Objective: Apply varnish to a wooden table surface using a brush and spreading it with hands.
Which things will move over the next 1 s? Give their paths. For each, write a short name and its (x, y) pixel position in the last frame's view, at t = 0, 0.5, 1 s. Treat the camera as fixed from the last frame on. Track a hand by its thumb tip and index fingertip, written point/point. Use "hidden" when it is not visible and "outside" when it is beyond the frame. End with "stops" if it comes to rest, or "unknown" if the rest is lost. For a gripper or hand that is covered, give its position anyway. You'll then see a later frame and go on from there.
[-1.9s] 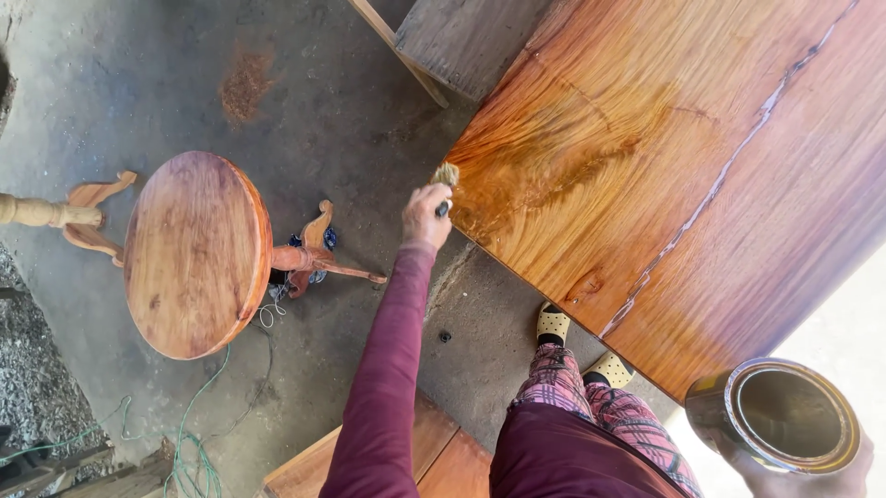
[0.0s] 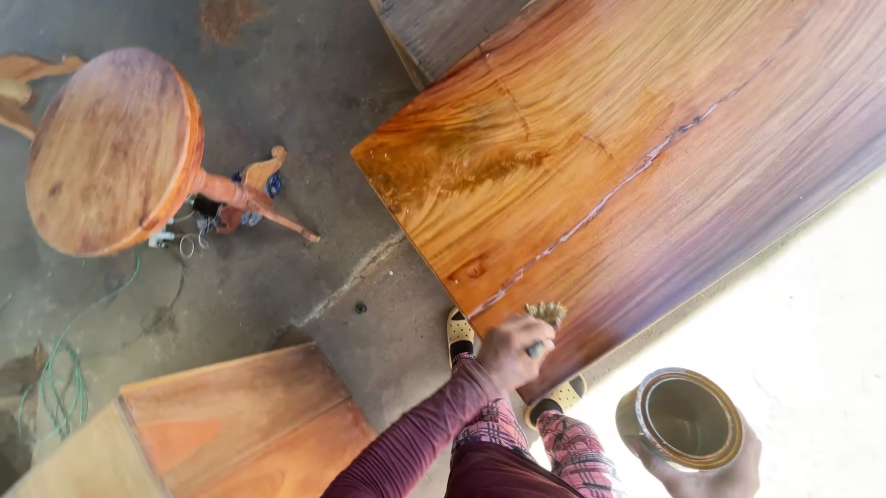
small paintbrush: (541, 332) (598, 298) (646, 260)
green varnish can: (681, 421) (734, 337) (782, 261)
left hand: (541, 334)/(542, 329) (601, 310)/(601, 301) (651, 258)/(648, 259)

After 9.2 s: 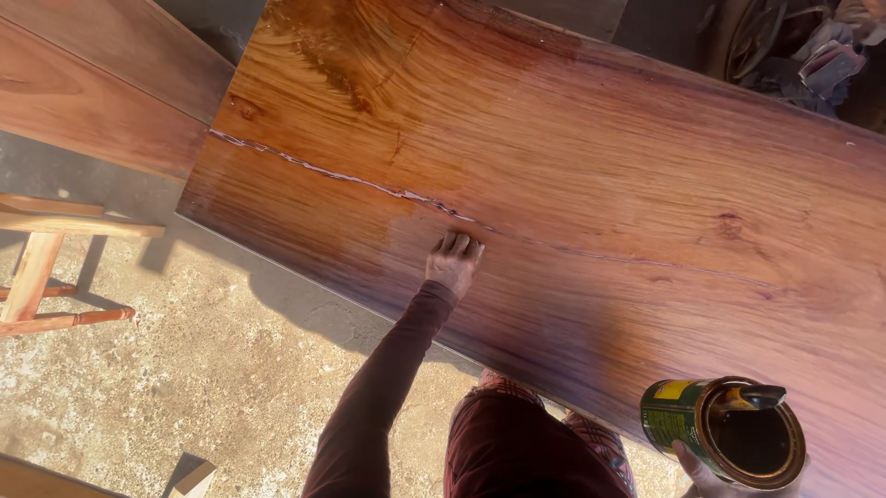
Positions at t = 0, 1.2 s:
small paintbrush: (748, 398) (745, 375)
green varnish can: (721, 430) (725, 408)
right hand: (677, 446)/(730, 397) (698, 423)/(734, 377)

